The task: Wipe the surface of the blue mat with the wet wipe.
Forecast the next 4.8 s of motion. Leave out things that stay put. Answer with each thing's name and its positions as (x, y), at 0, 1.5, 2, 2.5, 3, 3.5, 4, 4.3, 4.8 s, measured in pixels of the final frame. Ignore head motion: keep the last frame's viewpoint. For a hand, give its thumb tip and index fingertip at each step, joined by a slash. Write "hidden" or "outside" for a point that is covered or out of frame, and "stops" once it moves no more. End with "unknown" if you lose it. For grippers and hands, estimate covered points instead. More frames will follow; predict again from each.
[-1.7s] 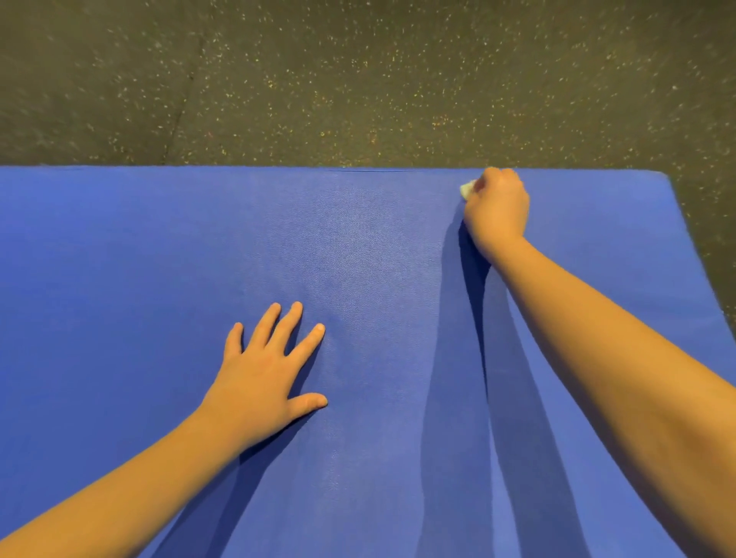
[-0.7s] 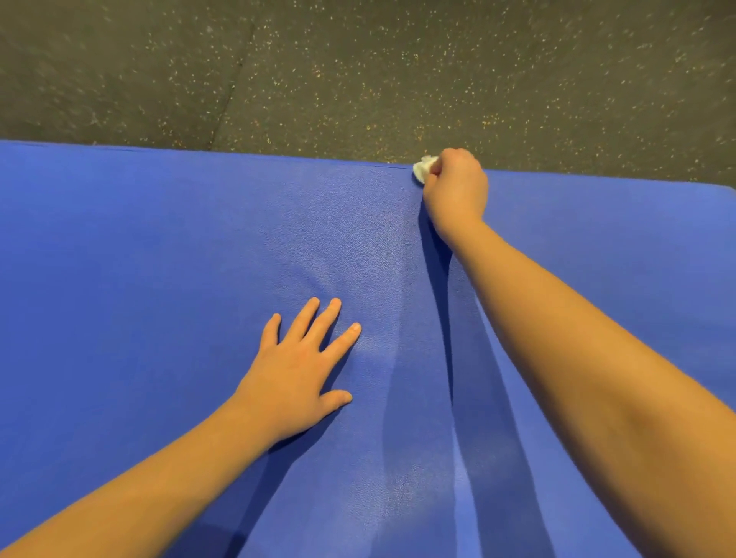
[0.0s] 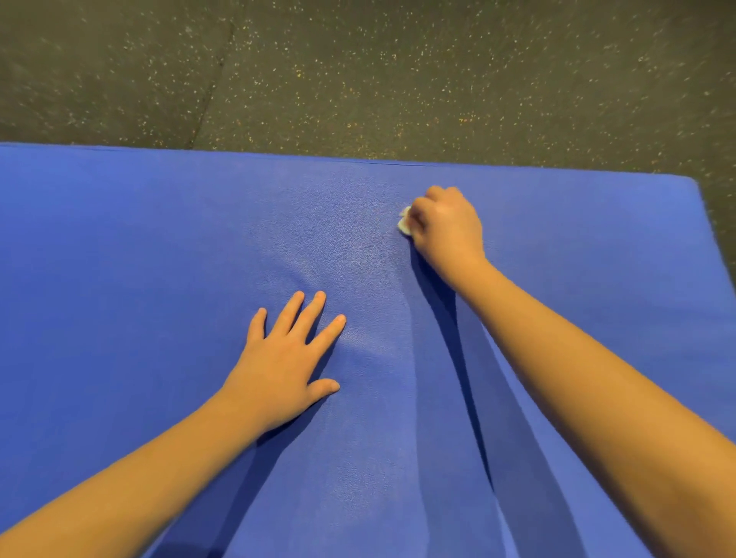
crumpled white wet wipe: (406, 221) (407, 334) (400, 408) (378, 523) outside outside outside outside outside
blue padded gym mat: (357, 357) (357, 357) (357, 357) (357, 357) (357, 357) (357, 357) (357, 357) (261, 335) (288, 333)
left hand: (332, 387)/(331, 321) (317, 424)/(304, 379) (316, 436)/(309, 376) (310, 485)/(304, 414) outside/(288, 473) outside/(263, 531) outside outside outside
right hand: (414, 221)/(422, 227) (412, 336)/(415, 327) (405, 419)/(405, 422) (381, 541)/(398, 541) outside outside outside outside outside

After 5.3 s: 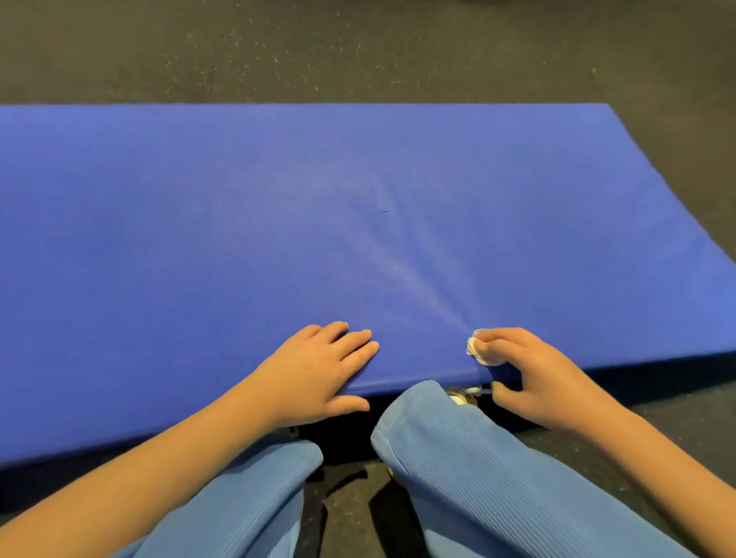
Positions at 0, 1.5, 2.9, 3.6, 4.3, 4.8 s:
crumpled white wet wipe: (478, 350) (410, 265) (379, 247) (382, 205) (344, 205) (361, 156)
blue padded gym mat: (339, 247) (333, 272) stops
left hand: (367, 394)/(362, 351) (309, 306)/(302, 283) (313, 289)/(307, 276) (316, 286)/(313, 264) (309, 243)/(306, 224) (296, 224)/(289, 205)
right hand: (499, 385)/(475, 358) (416, 265)/(419, 273) (390, 249)/(390, 249) (386, 214)/(392, 209) (351, 209)/(355, 210) (371, 157)/(374, 156)

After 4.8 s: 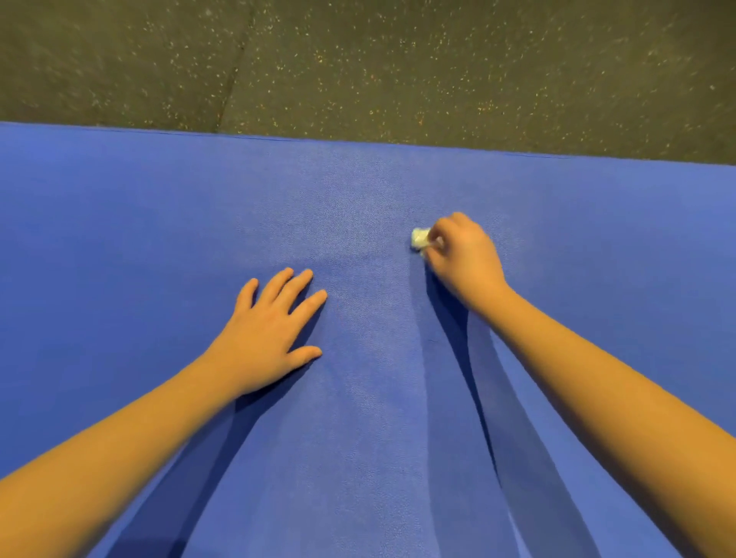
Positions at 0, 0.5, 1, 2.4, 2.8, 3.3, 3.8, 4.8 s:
crumpled white wet wipe: (421, 239) (411, 192) (367, 183) (324, 256) (337, 309) (390, 295) (385, 343) (326, 501)
left hand: (316, 351)/(311, 301) (307, 333)/(301, 284) (288, 335)/(292, 289) (277, 356)/(267, 311) (279, 380)/(265, 334) (272, 386)/(259, 344) (252, 434)/(244, 398) (205, 555)/(220, 457)
right hand: (434, 245)/(439, 242) (417, 199)/(425, 210) (375, 192)/(389, 202) (334, 263)/(346, 267) (342, 308)/(351, 307) (393, 297)/(408, 302) (390, 350)/(405, 358) (332, 504)/(337, 498)

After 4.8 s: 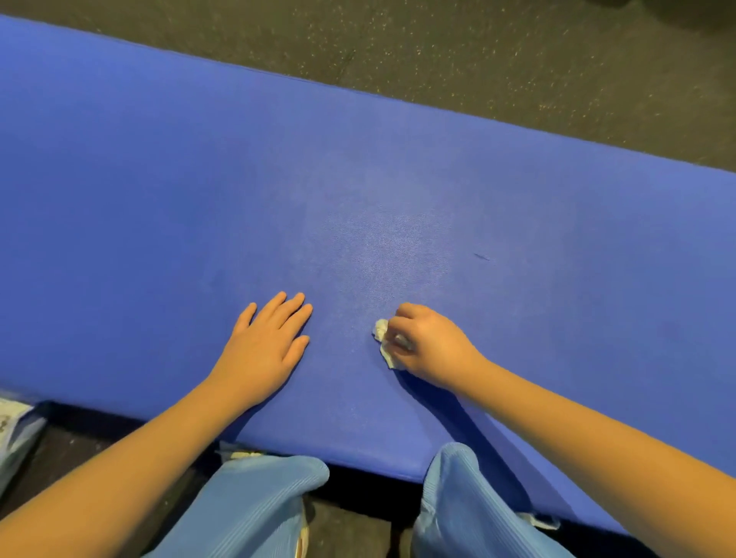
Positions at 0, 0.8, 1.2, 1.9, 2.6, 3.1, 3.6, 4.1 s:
crumpled white wet wipe: (384, 341) (337, 398) (325, 396) (462, 360) (468, 405) (451, 341) (428, 306) (392, 307)
blue padded gym mat: (362, 276) (362, 276) (317, 251) (340, 230) (374, 262) stops
left hand: (304, 336)/(308, 300) (257, 411)/(275, 344) (212, 443)/(228, 362) (311, 389)/(310, 334) (333, 392)/(326, 355) (315, 375)/(311, 343) (326, 345)/(327, 308) (327, 338)/(325, 314)
right hand: (389, 342)/(392, 341) (337, 406)/(344, 404) (364, 454)/(334, 408) (494, 408)/(478, 387) (474, 414)/(466, 410) (451, 347)/(460, 354) (429, 308)/(434, 314) (392, 322)/(403, 329)

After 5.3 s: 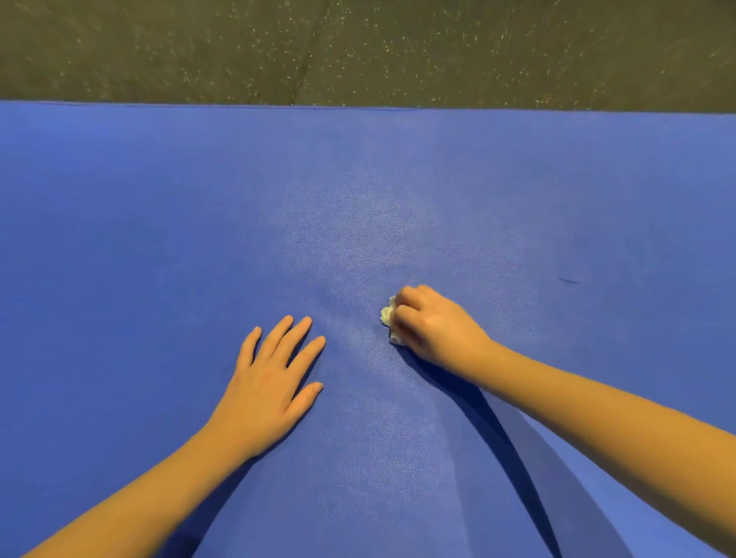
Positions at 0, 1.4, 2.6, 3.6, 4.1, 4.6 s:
crumpled white wet wipe: (389, 318) (399, 159) (340, 124) (356, 218) (342, 310) (357, 349)
left hand: (320, 375)/(313, 345) (299, 286)/(281, 247) (290, 289)/(278, 255) (284, 306)/(270, 280) (274, 353)/(269, 304) (273, 371)/(269, 323)
right hand: (392, 326)/(403, 327) (409, 166)/(416, 172) (353, 132)/(357, 138) (359, 222)/(361, 218) (345, 318)/(354, 316) (370, 361)/(366, 354)

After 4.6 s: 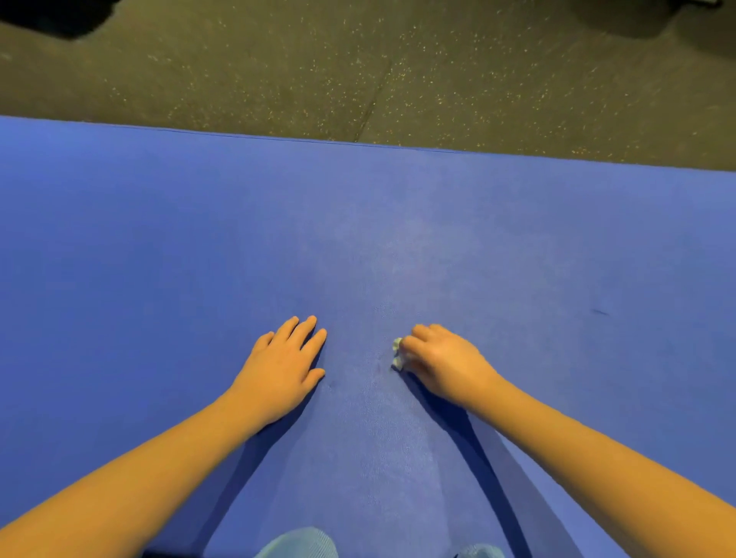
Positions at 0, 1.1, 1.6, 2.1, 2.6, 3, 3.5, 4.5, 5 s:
crumpled white wet wipe: (398, 353) (343, 467) (314, 514) (333, 493) (427, 525) (464, 555) outside (423, 456) (393, 417)
blue padded gym mat: (362, 339) (362, 339) (362, 339) (349, 314) (369, 336) (373, 351) (405, 400) (371, 409) (371, 409)
left hand: (324, 363)/(323, 321) (260, 511)/(289, 423) outside/(258, 456) (202, 529)/(235, 450) (254, 556)/(289, 487) outside/(326, 495) outside/(357, 527) (324, 490)/(339, 444) (322, 451)/(328, 411)
right hand: (409, 365)/(406, 358) (342, 475)/(350, 475) (311, 529)/(318, 521) (370, 552)/(354, 522) outside/(436, 545) outside outside (421, 463)/(448, 490) (392, 436)/(400, 444)

